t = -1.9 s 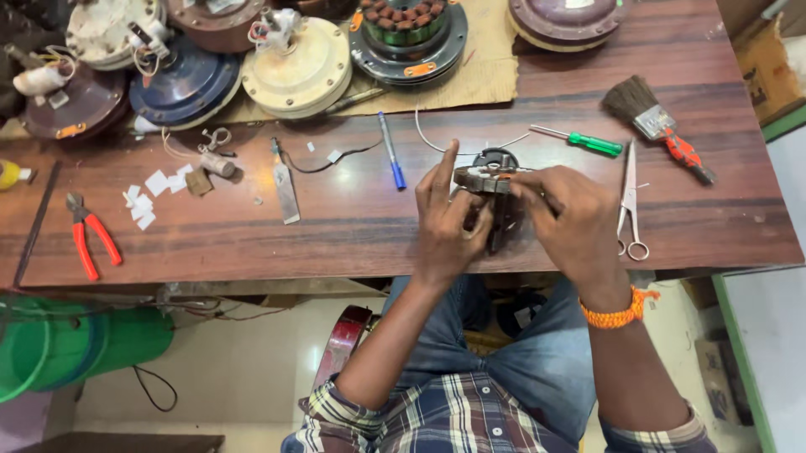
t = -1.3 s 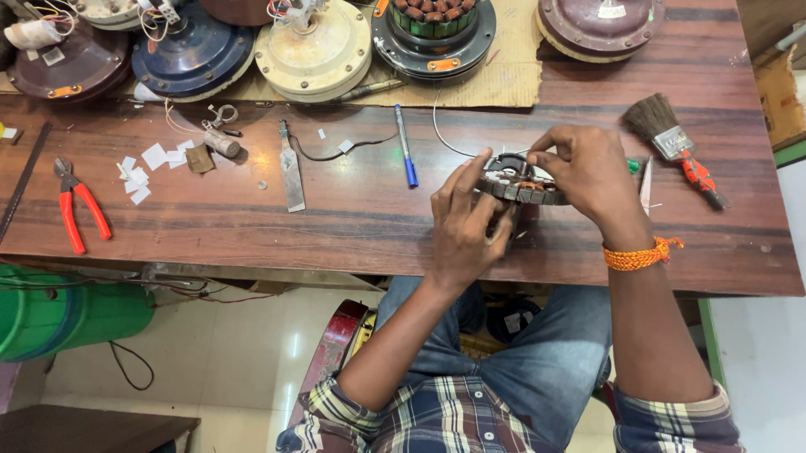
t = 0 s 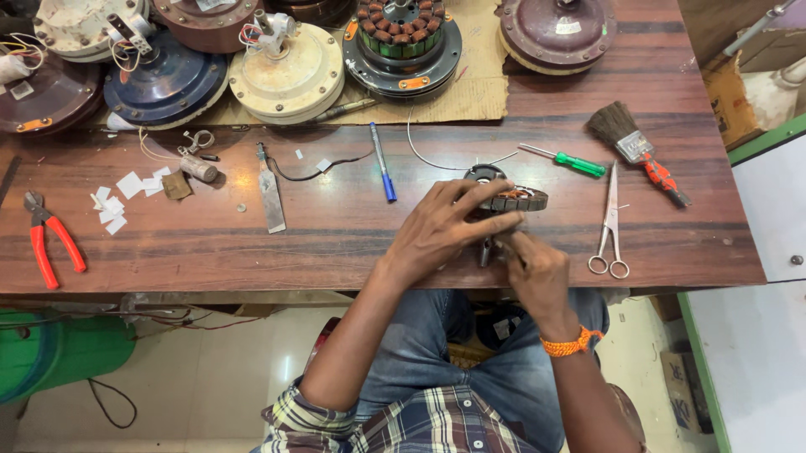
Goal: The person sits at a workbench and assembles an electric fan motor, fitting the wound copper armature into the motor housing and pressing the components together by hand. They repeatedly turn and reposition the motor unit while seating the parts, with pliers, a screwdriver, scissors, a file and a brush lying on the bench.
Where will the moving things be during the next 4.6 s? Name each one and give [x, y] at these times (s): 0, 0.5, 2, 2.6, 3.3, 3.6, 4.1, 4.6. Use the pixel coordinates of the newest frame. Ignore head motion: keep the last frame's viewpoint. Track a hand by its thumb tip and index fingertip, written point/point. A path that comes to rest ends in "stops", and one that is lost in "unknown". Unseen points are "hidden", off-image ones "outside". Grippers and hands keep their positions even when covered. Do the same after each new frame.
left hand: [477, 233]/[517, 214] [502, 234]/[497, 223] [498, 216]/[513, 186] [488, 225]/[526, 193] [502, 238]/[497, 232] [493, 220]/[485, 220] [515, 232]/[514, 221] [503, 218]/[511, 189]
right hand: [507, 243]/[504, 237] [518, 266]/[521, 259] [557, 179]/[564, 173] [500, 238]/[500, 232] [532, 232]/[539, 227] [510, 180]/[515, 174] [540, 161]/[548, 156] [544, 219]/[549, 214]

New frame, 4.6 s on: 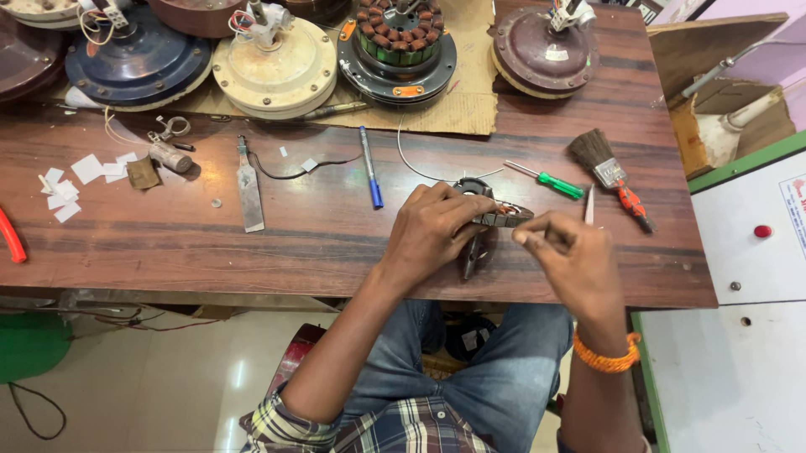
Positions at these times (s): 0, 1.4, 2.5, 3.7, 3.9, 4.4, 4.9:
left hand: [482, 233]/[492, 205] [480, 235]/[472, 236] [484, 234]/[499, 204] [480, 254]/[474, 246] [474, 239]/[468, 236] [484, 229]/[472, 231] [482, 237]/[510, 207]
right hand: [521, 236]/[525, 232] [497, 191]/[503, 185] [546, 220]/[547, 218] [504, 241]/[512, 237] [494, 199]/[503, 195] [516, 183]/[521, 182] [551, 200]/[551, 199]

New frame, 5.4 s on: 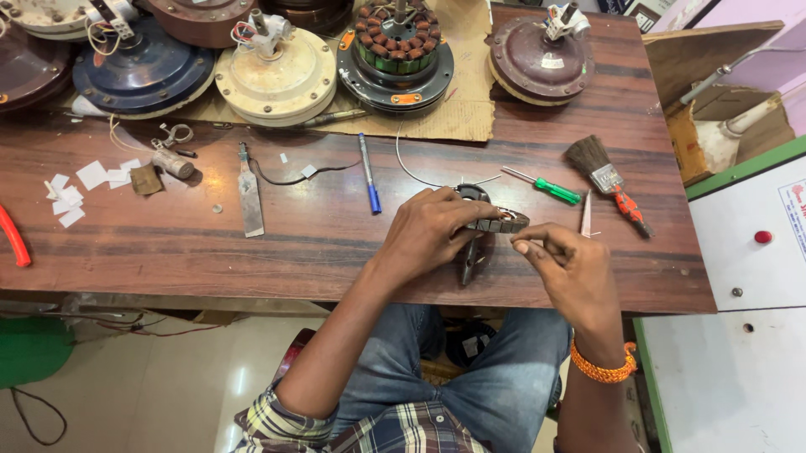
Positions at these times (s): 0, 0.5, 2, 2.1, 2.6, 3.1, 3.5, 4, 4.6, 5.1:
left hand: [478, 234]/[497, 207] [478, 235]/[495, 207] [467, 248]/[462, 245] [471, 246]/[468, 245] [479, 244]/[477, 246] [491, 253]/[490, 232] [470, 241]/[490, 205] [473, 242]/[494, 203] [459, 265]/[470, 250] [473, 244]/[470, 244]
right hand: [521, 246]/[523, 241] [501, 256]/[503, 248] [490, 223]/[496, 217] [485, 212]/[489, 205] [496, 196]/[499, 191] [519, 178]/[524, 174] [524, 231]/[522, 225] [488, 267]/[488, 261] [507, 292]/[510, 284] [494, 201]/[502, 198]

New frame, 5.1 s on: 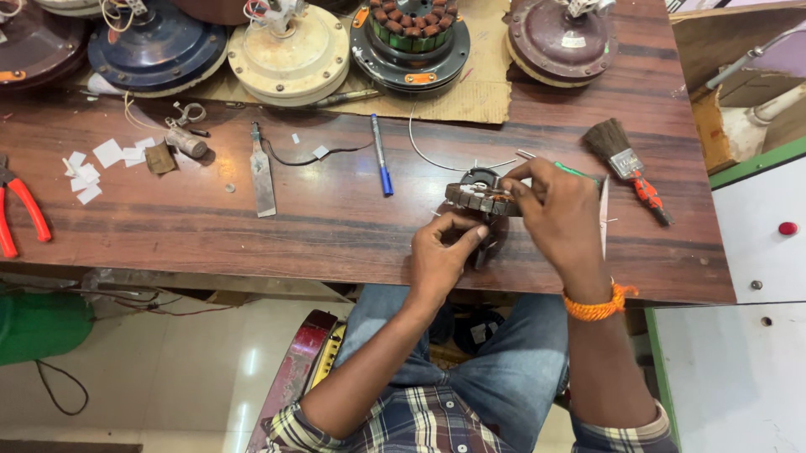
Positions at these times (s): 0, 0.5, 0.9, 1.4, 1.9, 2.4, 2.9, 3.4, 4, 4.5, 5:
left hand: [483, 228]/[480, 228] [508, 238]/[504, 227] [494, 226]/[507, 191] [484, 233]/[518, 213] [476, 246]/[485, 237] [493, 228]/[489, 227] [494, 225]/[485, 219] [496, 221]/[511, 194] [490, 221]/[513, 192] stops
right hand: [506, 184]/[514, 181] [537, 166]/[544, 161] [548, 216]/[547, 214] [503, 250]/[502, 240] [523, 267]/[525, 258] [505, 186]/[510, 181] [526, 169]/[533, 162] [558, 209]/[559, 204] [527, 239]/[530, 232] [536, 236]/[534, 232] [506, 250]/[504, 244]

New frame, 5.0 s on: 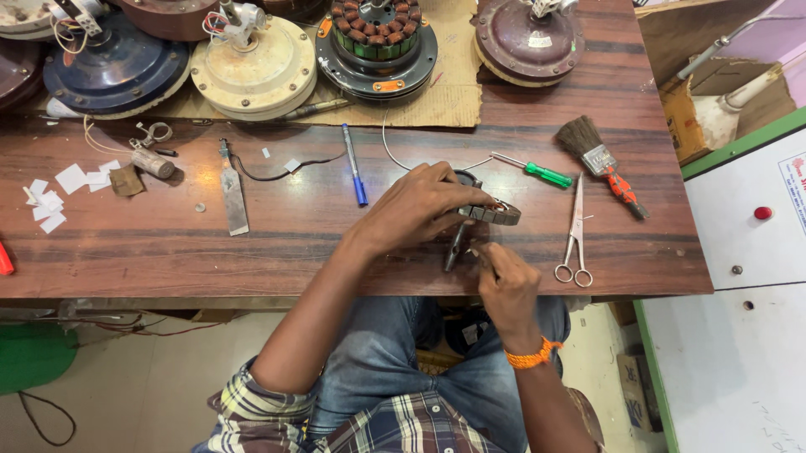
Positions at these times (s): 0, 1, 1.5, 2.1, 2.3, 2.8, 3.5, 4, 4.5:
left hand: [462, 223]/[490, 197] [454, 232]/[453, 225] [470, 215]/[469, 213] [465, 222]/[485, 194] [464, 223]/[482, 195] [457, 254]/[477, 234] [458, 232]/[450, 228] [472, 215]/[464, 213] [474, 225]/[487, 194]
right hand: [485, 252]/[482, 247] [479, 207]/[486, 204] [494, 174]/[500, 167] [524, 200]/[520, 196] [500, 229]/[500, 225] [476, 252]/[480, 253] [481, 195]/[490, 191] [508, 168]/[513, 159] [539, 191]/[540, 188]

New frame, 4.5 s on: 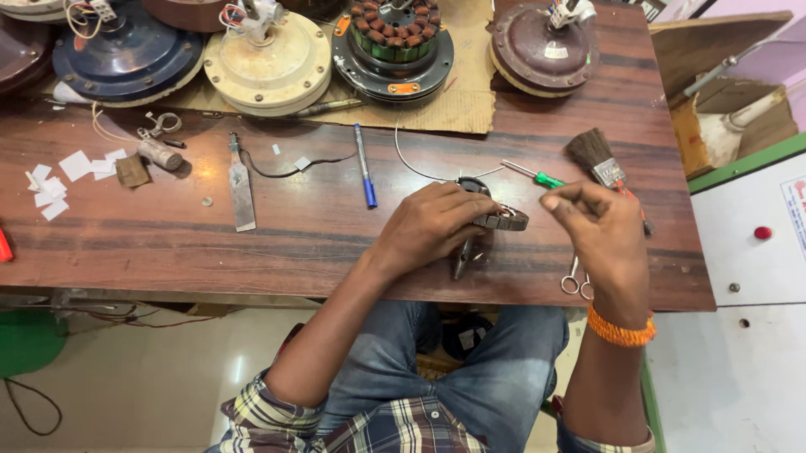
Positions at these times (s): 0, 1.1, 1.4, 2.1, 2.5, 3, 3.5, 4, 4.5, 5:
left hand: [482, 233]/[497, 203] [479, 232]/[499, 201] [478, 235]/[498, 207] [463, 230]/[483, 197] [445, 261]/[470, 241] [464, 259]/[459, 246] [466, 234]/[463, 238] [473, 235]/[493, 209] [462, 254]/[495, 235] [472, 260]/[472, 251]
right hand: [548, 202]/[549, 199] [502, 250]/[507, 245] [490, 256]/[486, 248] [470, 263]/[470, 254] [465, 265]/[465, 256] [488, 253]/[497, 245] [507, 182]/[515, 174] [537, 236]/[538, 233] [481, 270]/[478, 265] [507, 277]/[512, 273]

